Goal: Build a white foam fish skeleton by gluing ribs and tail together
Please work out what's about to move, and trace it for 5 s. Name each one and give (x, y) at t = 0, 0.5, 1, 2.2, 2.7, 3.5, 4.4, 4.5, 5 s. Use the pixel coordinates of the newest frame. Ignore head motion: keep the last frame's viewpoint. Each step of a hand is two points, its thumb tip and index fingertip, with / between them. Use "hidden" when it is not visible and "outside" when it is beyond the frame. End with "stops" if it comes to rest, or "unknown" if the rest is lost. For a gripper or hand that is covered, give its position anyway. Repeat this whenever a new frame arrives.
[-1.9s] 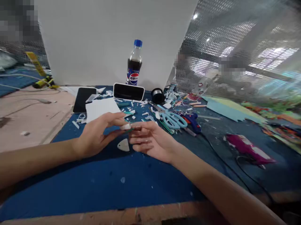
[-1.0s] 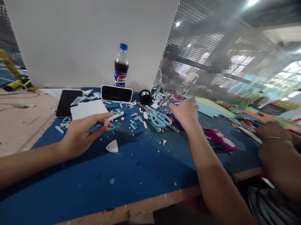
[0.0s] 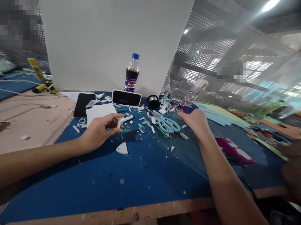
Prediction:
small white foam rib strip: (119, 123) (119, 122) (119, 124) (120, 124) (119, 123) (121, 126) (126, 134) (126, 135) (127, 138)
blue hot glue gun: (187, 109) (154, 108) (147, 111) (149, 111) (148, 112) hidden (180, 125) stops
left hand: (122, 127)/(124, 117) (123, 127)/(124, 119) (124, 131)/(121, 122) (124, 131)/(121, 121) (124, 128)/(120, 121) (124, 130)/(121, 122) (126, 142)/(132, 127) (126, 143)/(133, 128) (128, 145)/(132, 132)
right hand: (178, 113)/(186, 116) (153, 115)/(162, 113) (152, 119)/(155, 111) (156, 118)/(155, 110) (156, 119)/(153, 111) unknown

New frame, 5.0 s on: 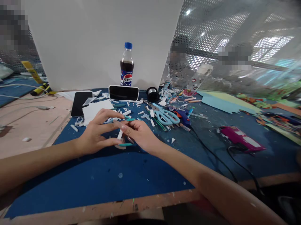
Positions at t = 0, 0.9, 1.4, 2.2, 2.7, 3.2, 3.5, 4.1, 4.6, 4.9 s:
small white foam rib strip: (120, 134) (136, 119) (123, 129) (112, 137) stops
triangular white foam fish head: (120, 146) (120, 146) (120, 146) (120, 146) (120, 146) (120, 146) (120, 146) (97, 148) (97, 136) (97, 137)
left hand: (123, 141)/(128, 127) (126, 149)/(124, 126) (103, 156)/(105, 133) (90, 168)/(95, 152) (91, 164)/(96, 150) (91, 160)/(95, 147) (100, 161)/(94, 139) (102, 155)/(98, 143) (97, 140)/(99, 133) (98, 142)/(97, 135)
right hand: (118, 125)/(121, 134) (138, 110)/(145, 123) (121, 120)/(133, 128) (107, 129)/(118, 135) (111, 123)/(117, 129) (118, 134)/(116, 126) (119, 128)/(117, 125) (115, 118)/(116, 120) (98, 137)/(106, 148) (102, 133)/(112, 143)

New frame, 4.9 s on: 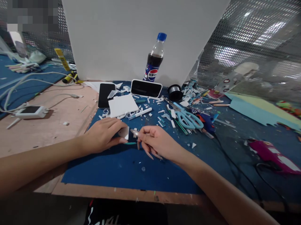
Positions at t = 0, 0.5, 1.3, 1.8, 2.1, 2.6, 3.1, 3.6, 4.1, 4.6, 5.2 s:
left hand: (127, 139)/(124, 131) (131, 139)/(126, 130) stops
right hand: (133, 132)/(141, 142) (141, 131)/(147, 143) (143, 131)/(151, 140) (142, 131)/(148, 139) stops

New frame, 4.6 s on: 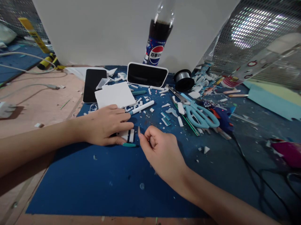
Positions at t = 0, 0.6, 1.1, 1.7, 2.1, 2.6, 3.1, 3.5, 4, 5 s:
small white foam rib strip: (132, 136) (132, 136) (132, 136) (132, 136) (132, 136) (132, 136) (132, 136) (132, 136) (132, 136) (132, 151)
triangular white foam fish head: (124, 134) (124, 134) (123, 135) (123, 134) (122, 134) (122, 133) (121, 135) (119, 145) (121, 153) (120, 153)
left hand: (128, 143)/(123, 131) (128, 143)/(122, 132) (128, 144)/(122, 132) (128, 145)/(123, 130) (128, 144)/(123, 131) (128, 144)/(123, 130) (126, 147)/(123, 132) (125, 158)/(121, 141) (125, 168)/(123, 143) (109, 158)/(118, 135)
right hand: (142, 135)/(151, 146) (141, 135)/(150, 145) (141, 135)/(144, 143) (140, 134)/(145, 144) (142, 135)/(144, 144) (149, 135)/(154, 142) (148, 140)/(162, 159) (151, 153)/(169, 166) (171, 150)/(171, 146) (141, 164)/(139, 144)

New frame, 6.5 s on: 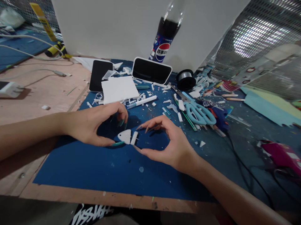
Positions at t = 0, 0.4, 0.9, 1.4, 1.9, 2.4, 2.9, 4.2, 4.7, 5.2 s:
right hand: (142, 149)/(149, 131) (143, 147)/(148, 133) (143, 147)/(148, 135) (148, 142)/(150, 134) (144, 134)/(145, 129) (143, 134)/(145, 130) (143, 134)/(145, 130) (139, 149)/(140, 129) (140, 147)/(142, 130) (143, 146)/(145, 129)

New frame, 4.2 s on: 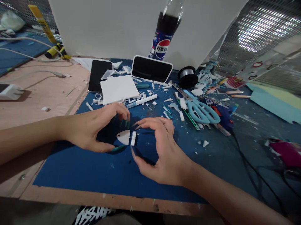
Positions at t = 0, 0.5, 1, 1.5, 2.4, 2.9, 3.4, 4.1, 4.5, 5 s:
left hand: (114, 141)/(127, 122) (115, 142)/(127, 122) (114, 142)/(126, 122) (113, 142)/(126, 122) (113, 143)/(126, 123) (113, 143)/(126, 123) (113, 142)/(126, 122) (114, 141)/(126, 122) (113, 145)/(126, 124) (117, 134)/(126, 116)
right hand: (139, 150)/(139, 129) (140, 148)/(141, 130) (142, 147)/(145, 130) (143, 146)/(145, 132) stops

